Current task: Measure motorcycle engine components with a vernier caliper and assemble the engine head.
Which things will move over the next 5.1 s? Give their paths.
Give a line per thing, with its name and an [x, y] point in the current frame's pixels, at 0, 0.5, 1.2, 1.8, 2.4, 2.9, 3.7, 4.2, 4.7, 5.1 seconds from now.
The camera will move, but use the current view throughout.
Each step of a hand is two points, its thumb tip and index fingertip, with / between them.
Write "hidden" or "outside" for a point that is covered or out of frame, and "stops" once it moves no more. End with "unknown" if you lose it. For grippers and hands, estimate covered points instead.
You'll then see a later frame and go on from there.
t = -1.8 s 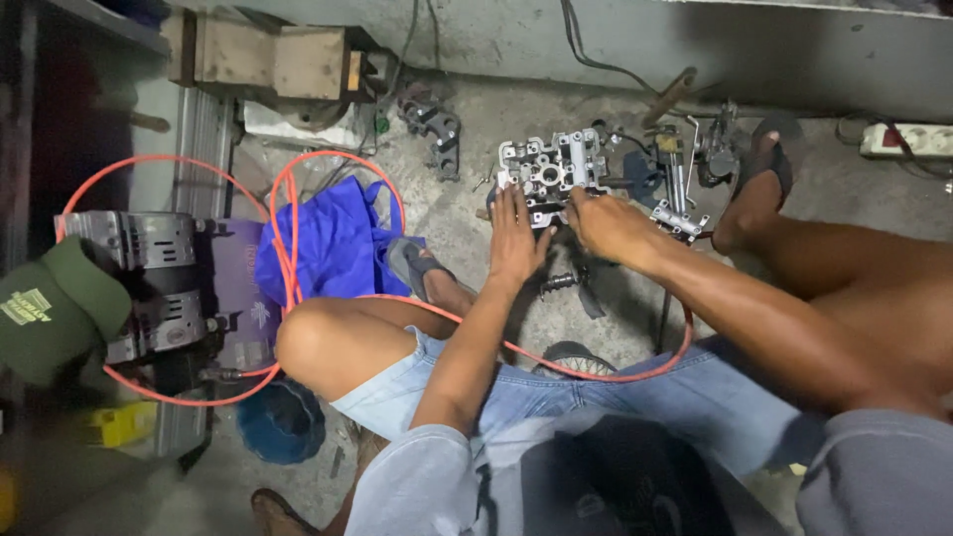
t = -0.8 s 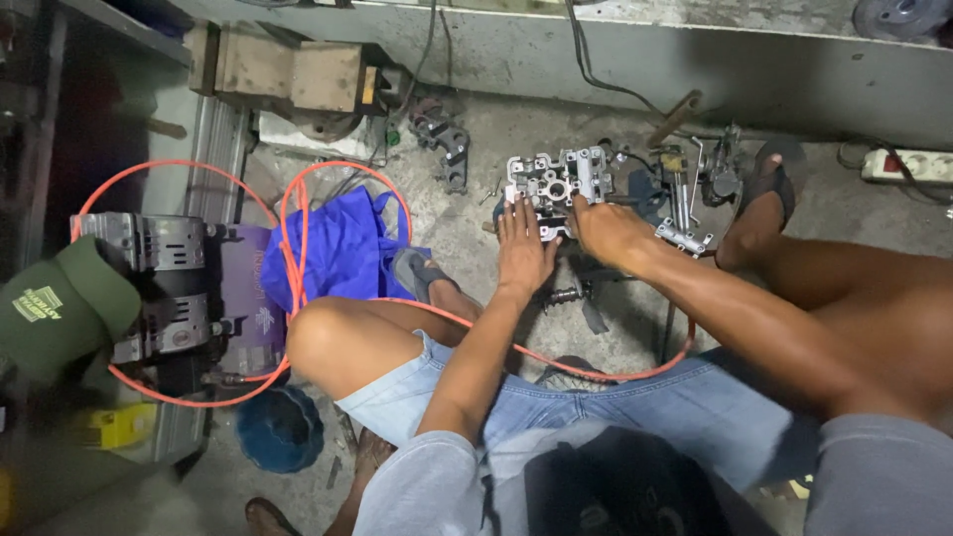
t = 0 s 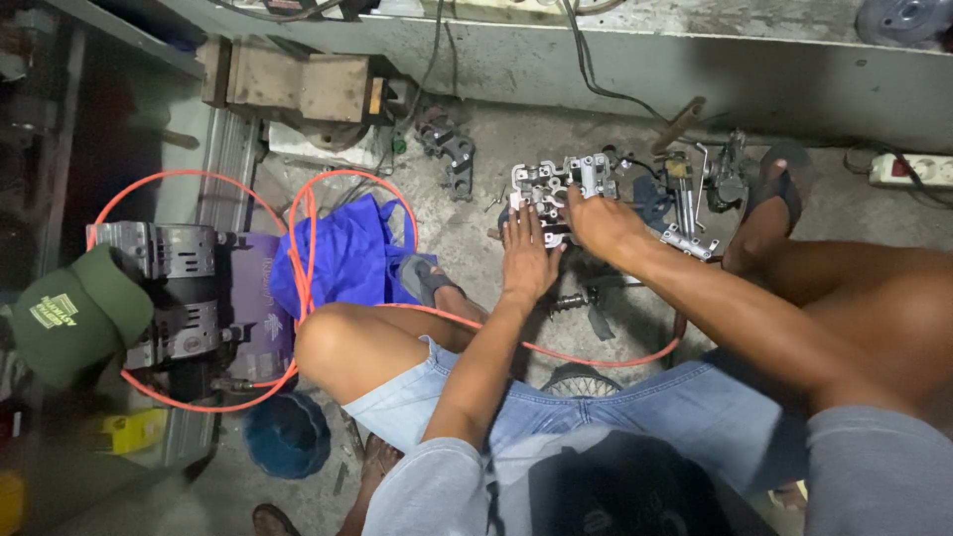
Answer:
air blow gun with orange hose: [570, 203] [582, 213] [582, 219] [574, 207] [579, 192] [571, 191] [570, 201] [569, 207] [618, 187] [593, 205]
left hand: [567, 249]/[533, 211] [567, 247]/[530, 208] [564, 243]/[534, 208] [564, 243]/[534, 211] [562, 242]/[534, 212] [563, 243]/[534, 213] [563, 243]/[536, 212] [540, 256]/[532, 225] [538, 275]/[529, 236] [541, 277]/[524, 232]
right hand: [579, 226]/[581, 217] [594, 229]/[594, 224] [601, 228]/[597, 228] [586, 228]/[586, 220] [576, 213]/[590, 207] [569, 213]/[580, 204] [569, 226]/[579, 215] [575, 214]/[577, 199] [621, 215]/[628, 202] [610, 212]/[608, 205]

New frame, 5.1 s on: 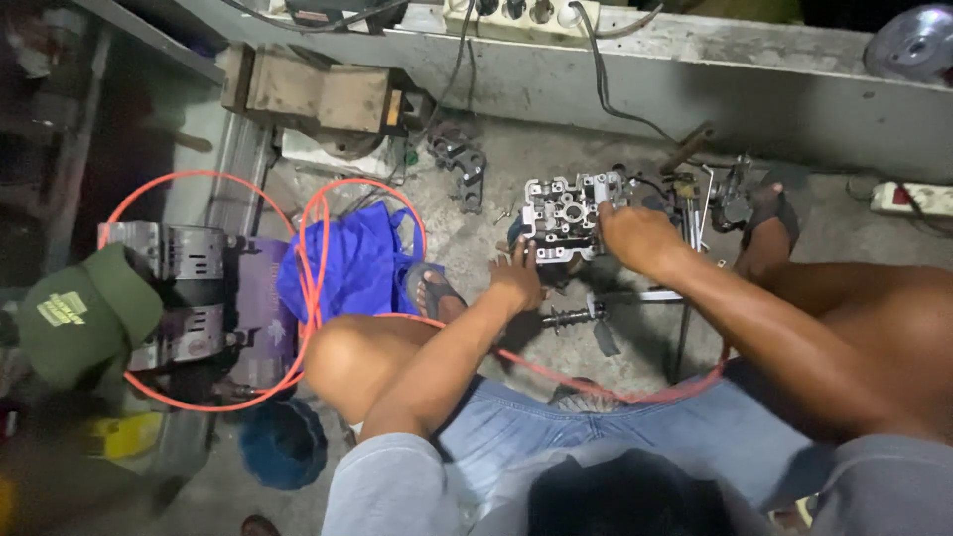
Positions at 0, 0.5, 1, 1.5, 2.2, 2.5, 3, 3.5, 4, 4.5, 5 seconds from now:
air blow gun with orange hose: [602, 220] [593, 191] [602, 212] [604, 215] [598, 232] [597, 222] [590, 228] [591, 229] [600, 200] stops
right hand: [618, 229]/[616, 221] [596, 204]/[599, 197] [612, 229]/[609, 211] [622, 227]/[619, 224] [612, 240]/[614, 238] [612, 236]/[608, 231] [610, 243]/[607, 237] [612, 248]/[616, 258] [609, 233]/[607, 225] [616, 230]/[607, 222] [625, 224]/[618, 213]

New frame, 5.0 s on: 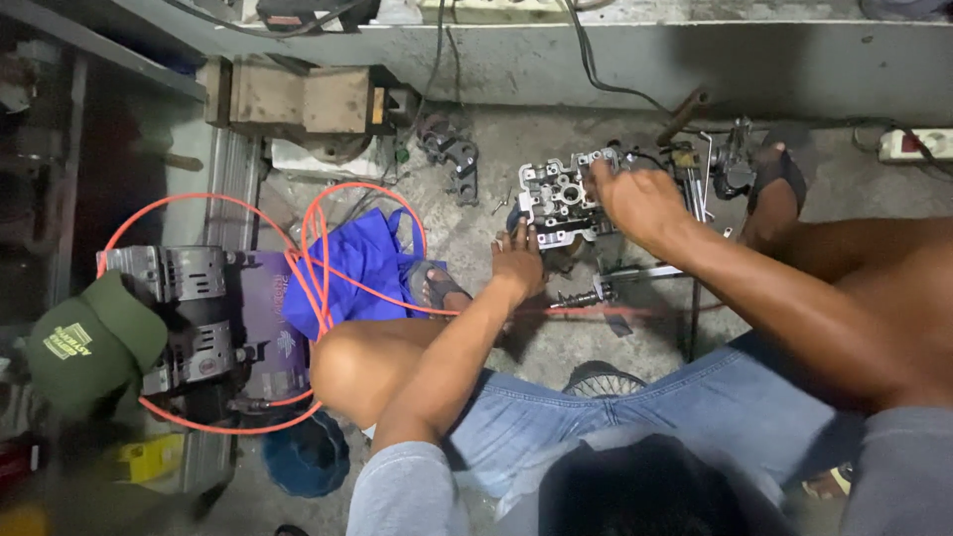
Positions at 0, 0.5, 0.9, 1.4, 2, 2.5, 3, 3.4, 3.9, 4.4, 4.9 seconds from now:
air blow gun with orange hose: [593, 180] [596, 197] [601, 211] [594, 198] [595, 186] [599, 193] [604, 203] [610, 188] [589, 198] [586, 198] [587, 190]
right hand: [616, 206]/[608, 196] [620, 220]/[620, 216] [620, 226]/[619, 226] [609, 217]/[611, 202] [607, 209]/[612, 198] [611, 222]/[610, 217] [633, 213]/[639, 223] [633, 203]/[637, 217] [614, 216]/[616, 221] [606, 215]/[610, 220] [605, 211]/[610, 212]

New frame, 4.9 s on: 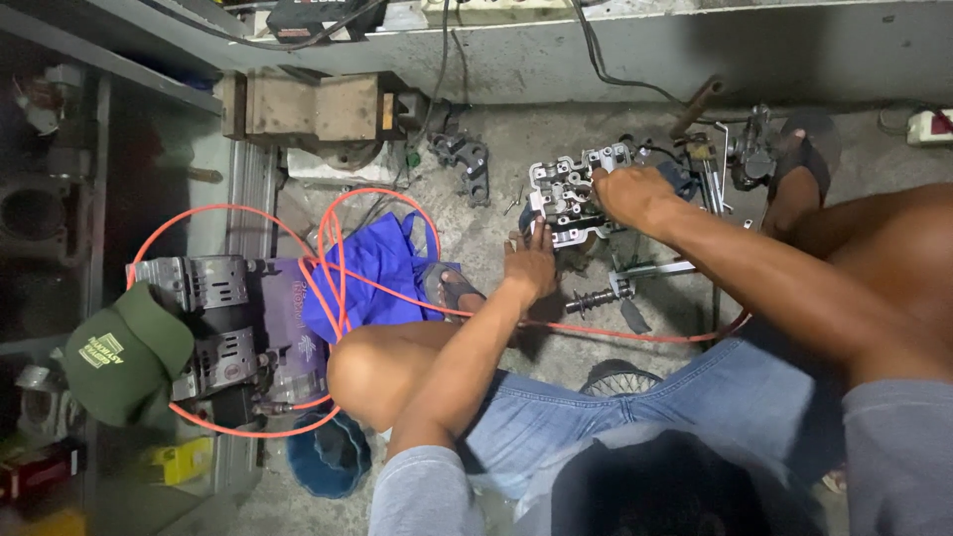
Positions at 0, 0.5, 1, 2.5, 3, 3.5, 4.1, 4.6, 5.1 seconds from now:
air blow gun with orange hose: [596, 185] [588, 184] [581, 194] [607, 214] [593, 219] [589, 227] [589, 220] [611, 197] [628, 173]
left hand: [556, 277]/[544, 232] [555, 279]/[545, 232] [557, 277]/[546, 233] [558, 279]/[549, 230] [553, 287]/[555, 230] [562, 302]/[551, 242] [562, 295]/[545, 239] [561, 228]/[554, 214] [547, 250]/[550, 206]
right hand: [614, 205]/[620, 206] [600, 209]/[609, 208] [602, 206]/[610, 213] [628, 217]/[637, 229] [621, 222]/[625, 234] [615, 234]/[615, 236] [602, 239]/[614, 238] [621, 211]/[629, 210] [627, 181]/[641, 178]

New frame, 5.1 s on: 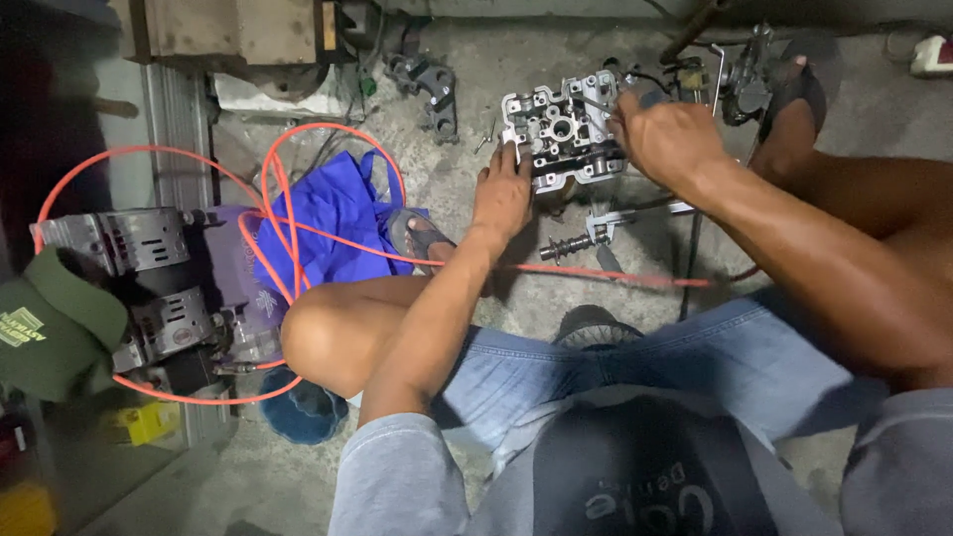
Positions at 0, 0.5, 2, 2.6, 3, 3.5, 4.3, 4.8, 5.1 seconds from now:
air blow gun with orange hose: [616, 119] [601, 133] [583, 116] [566, 125] [564, 118] [562, 123] [582, 125] [592, 133] [605, 140]
left hand: [523, 203]/[526, 153] [527, 207]/[532, 160] [536, 220]/[549, 180] [533, 216]/[548, 179] [539, 214]/[549, 180] [538, 218]/[551, 177] [540, 213]/[550, 178] [547, 217]/[548, 181] [549, 218]/[547, 180]
right hand: [616, 130]/[631, 125] [608, 156]/[618, 148] [580, 121]/[597, 125] [563, 132]/[577, 123] [562, 126]/[574, 117] [555, 131]/[567, 120] [583, 129]/[604, 124] [621, 146]/[628, 154] [623, 159]/[627, 149]

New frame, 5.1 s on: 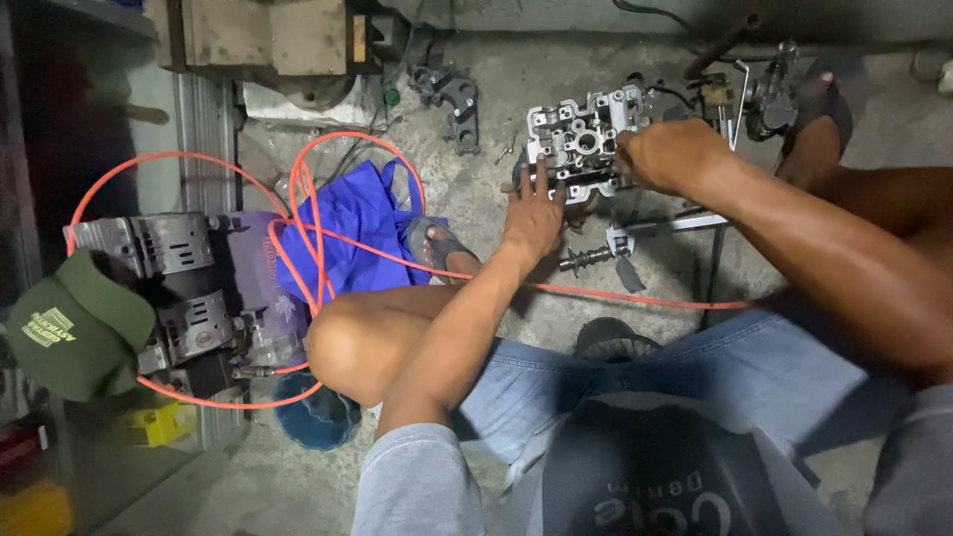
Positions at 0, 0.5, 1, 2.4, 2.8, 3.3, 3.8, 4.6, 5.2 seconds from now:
air blow gun with orange hose: [621, 152] [624, 151] [615, 151] [616, 155] [601, 160] [593, 159] [589, 159] [608, 160] [608, 159]
right hand: [639, 171]/[643, 161] [642, 182]/[654, 171] [620, 173]/[631, 161] [620, 176]/[631, 163] [612, 178]/[620, 169] [597, 178]/[606, 168] [610, 174]/[613, 173] [611, 177]/[615, 162] [612, 172]/[616, 162]

